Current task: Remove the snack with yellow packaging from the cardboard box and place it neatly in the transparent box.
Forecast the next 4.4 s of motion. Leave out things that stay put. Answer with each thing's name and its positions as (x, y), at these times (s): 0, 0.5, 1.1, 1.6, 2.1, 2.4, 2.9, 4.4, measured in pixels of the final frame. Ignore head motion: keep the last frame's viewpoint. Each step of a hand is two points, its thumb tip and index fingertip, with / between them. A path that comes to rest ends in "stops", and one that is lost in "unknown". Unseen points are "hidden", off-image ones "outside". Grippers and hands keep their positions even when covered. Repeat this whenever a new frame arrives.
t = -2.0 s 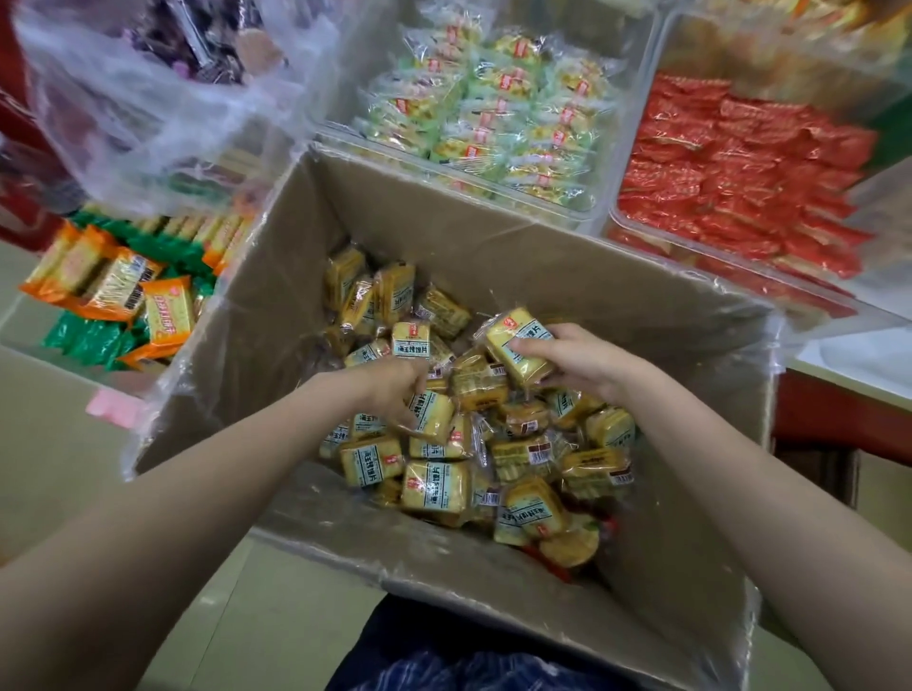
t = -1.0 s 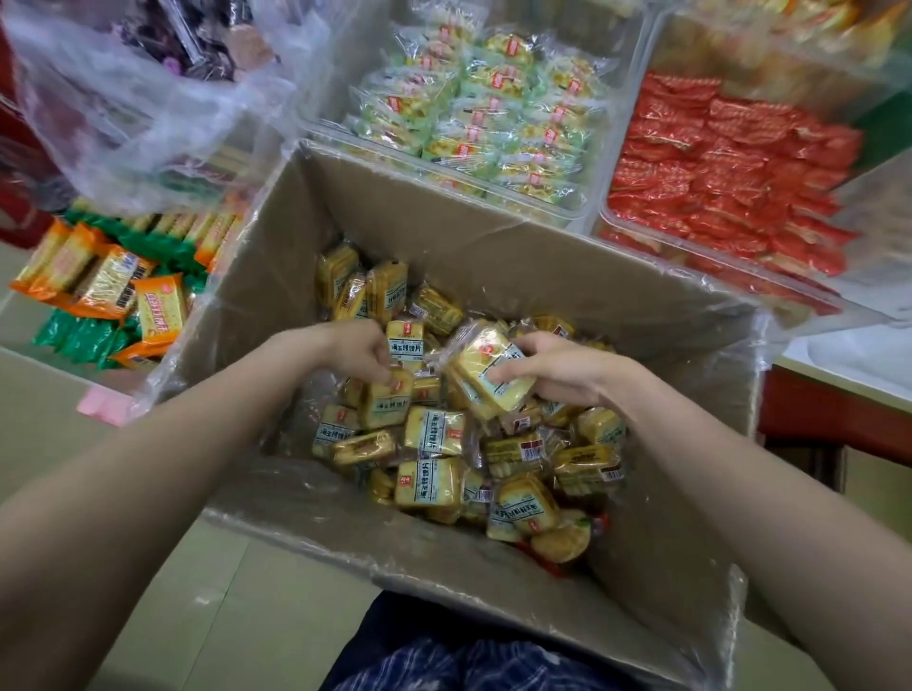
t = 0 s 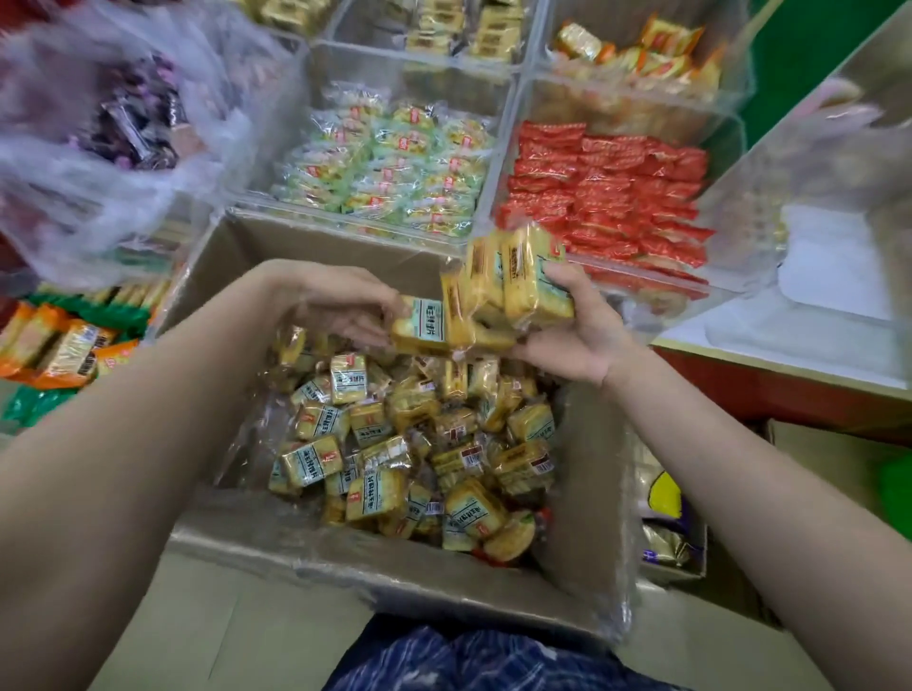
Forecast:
bunch of yellow snack packets: (502, 289) (875, 219) (865, 251) (772, 276) (787, 281) stops
left hand: (418, 321)/(408, 328) (741, 247)/(741, 241) (790, 238)/(783, 214) (784, 239)/(781, 214) (794, 220)/(790, 210) (595, 266)/(587, 261) (391, 378)/(397, 353) (509, 317)/(506, 332)
right hand: (536, 271)/(477, 264) outside/(809, 186) (880, 264)/(842, 231) (769, 320)/(770, 234) (778, 259)/(778, 220) (654, 248)/(633, 244) (447, 384)/(441, 353) (508, 279)/(483, 286)

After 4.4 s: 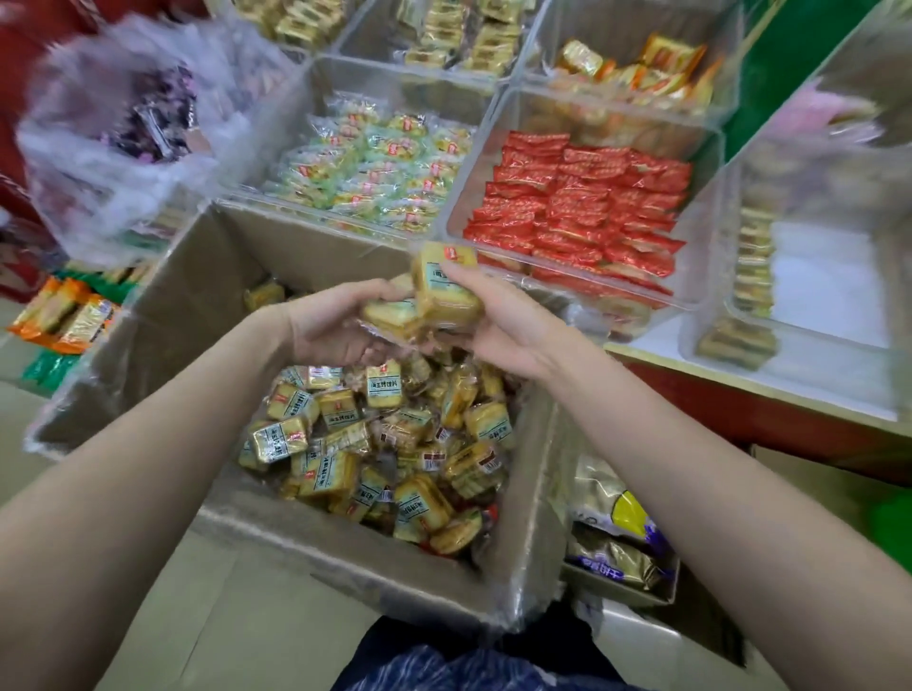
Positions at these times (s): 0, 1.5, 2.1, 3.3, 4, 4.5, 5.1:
bunch of yellow snack packets: (432, 295) (788, 247) (793, 244) (808, 241) stops
bunch of yellow snack packets: hidden hidden hidden (412, 385) (392, 357) (430, 391) (440, 364)
left hand: (411, 299)/(430, 320) (742, 326)/(735, 276) (749, 317)/(733, 278) (374, 381)/(383, 351) (378, 347)/(385, 365) (424, 426)/(411, 414) (424, 317)/(430, 323)
right hand: (438, 270)/(417, 276) (786, 262)/(810, 234) (804, 268)/(839, 200) (427, 388)/(421, 370) (384, 341)/(386, 326) (411, 408)/(437, 367) (423, 396)/(407, 312)

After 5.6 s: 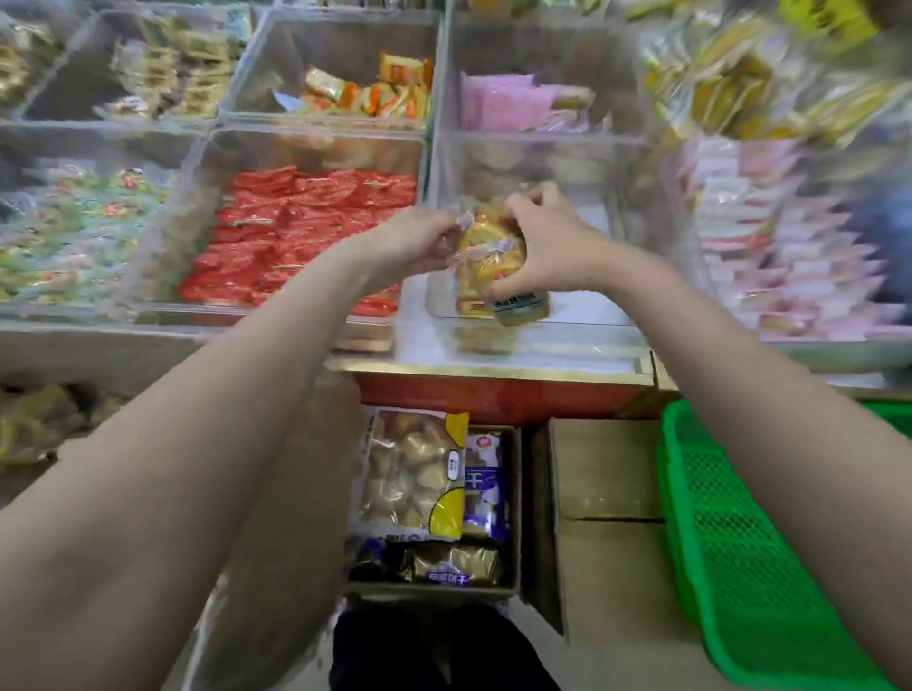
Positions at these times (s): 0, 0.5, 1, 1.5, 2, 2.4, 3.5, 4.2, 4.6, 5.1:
bunch of yellow snack packets: (494, 266) (537, 272) (544, 266) (545, 271) (541, 271) (536, 264) stops
bunch of yellow snack packets: hidden hidden hidden hidden hidden hidden hidden (65, 460) (38, 440) (54, 480)
left hand: (465, 232)/(469, 244) (489, 321)/(485, 271) (488, 322)/(483, 277) (492, 323)/(489, 279) (489, 312)/(480, 290) (288, 276)/(306, 258) (93, 499)/(96, 489) (23, 508)/(59, 494) (25, 468)/(47, 486) (27, 480)/(62, 476)
right hand: (480, 303)/(497, 233) (544, 305)/(525, 250) (535, 296)/(550, 226) (558, 309)/(565, 220) (553, 289)/(558, 225) (325, 270)/(322, 258) (128, 531)/(117, 515) (63, 456)/(94, 434) (66, 456)/(46, 422) (26, 491)/(54, 443)

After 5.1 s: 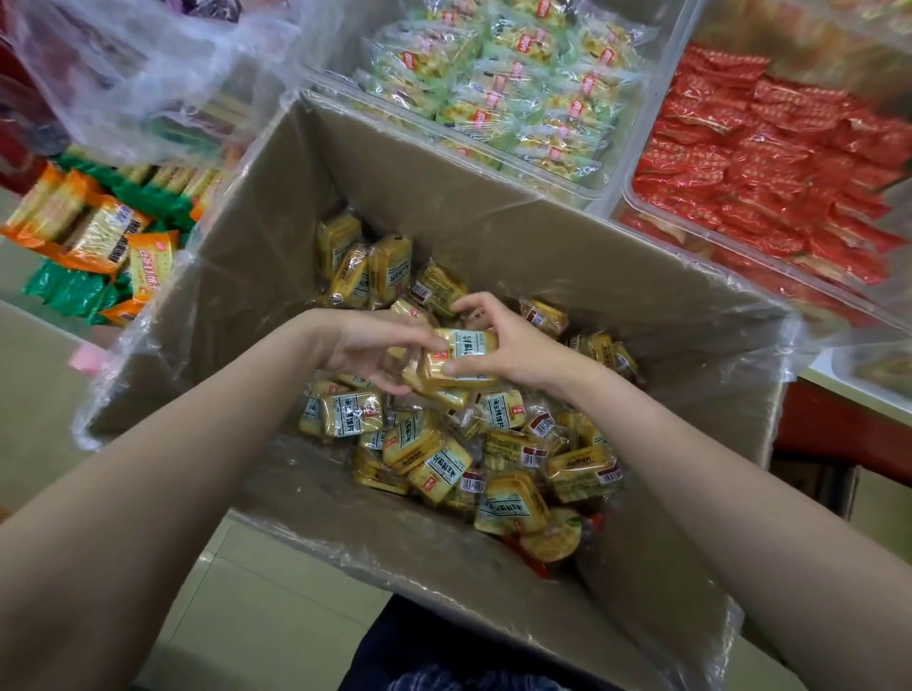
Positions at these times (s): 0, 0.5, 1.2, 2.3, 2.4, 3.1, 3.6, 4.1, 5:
bunch of yellow snack packets: (456, 360) (532, 386) (502, 330) (532, 386) (541, 379) outside outside outside outside
left hand: (451, 357)/(451, 356) (423, 320)/(430, 306) (460, 346)/(463, 345) (448, 384)/(469, 316) (467, 374)/(466, 336) outside outside outside outside
right hand: (441, 366)/(443, 315) (525, 413)/(525, 338) (493, 334)/(476, 333) (512, 385)/(499, 374) (523, 378)/(503, 362) outside outside outside outside

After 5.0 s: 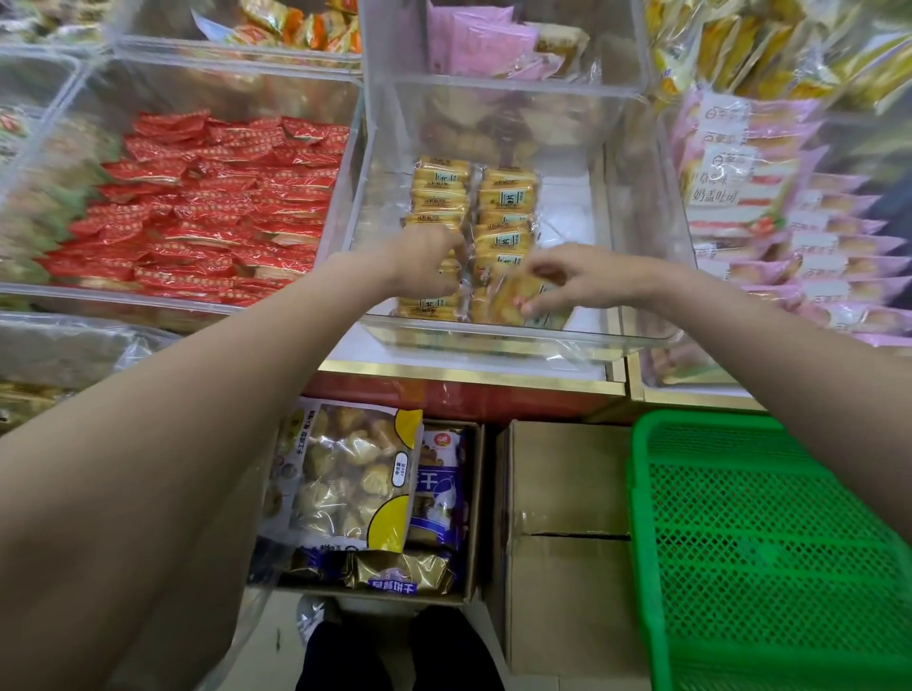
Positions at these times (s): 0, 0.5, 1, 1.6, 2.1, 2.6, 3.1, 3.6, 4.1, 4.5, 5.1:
bunch of yellow snack packets: hidden hidden hidden hidden hidden hidden (9, 505) outside outside outside (20, 434)
left hand: (457, 282)/(465, 255) (469, 320)/(495, 278) (534, 297)/(522, 216) (525, 293)/(524, 226) (160, 293)/(193, 274) outside outside/(41, 515) outside outside outside (31, 511)/(55, 448)
right hand: (517, 306)/(517, 291) (512, 272)/(515, 269) (568, 174)/(566, 165) (600, 174)/(586, 156) (208, 241)/(179, 266) (63, 429)/(74, 414) outside/(11, 454) outside outside outside (6, 413)/(18, 434)

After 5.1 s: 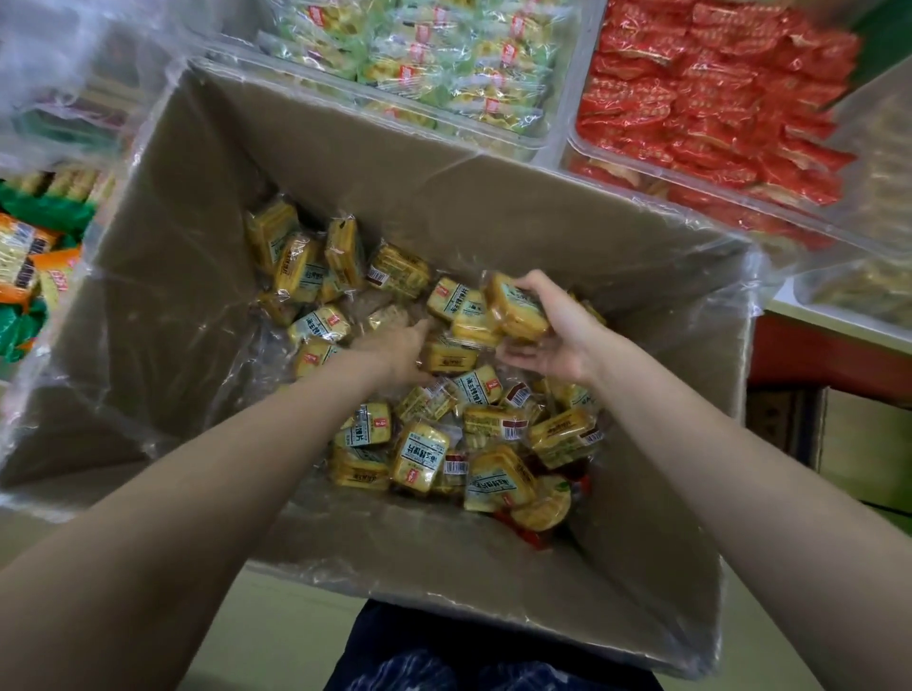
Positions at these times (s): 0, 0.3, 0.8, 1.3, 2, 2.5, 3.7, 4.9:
bunch of yellow snack packets: (506, 311) (506, 305) (456, 357) (458, 372) outside outside outside hidden
left hand: (431, 379)/(429, 323) (456, 367)/(440, 329) (391, 363)/(427, 311) (346, 416)/(354, 400) (908, 224)/(756, 206) outside outside (465, 321)/(472, 286)
right hand: (505, 288)/(493, 310) (512, 279)/(480, 298) (432, 369)/(419, 341) (422, 359)/(421, 346) outside/(866, 166) outside outside (553, 367)/(534, 347)

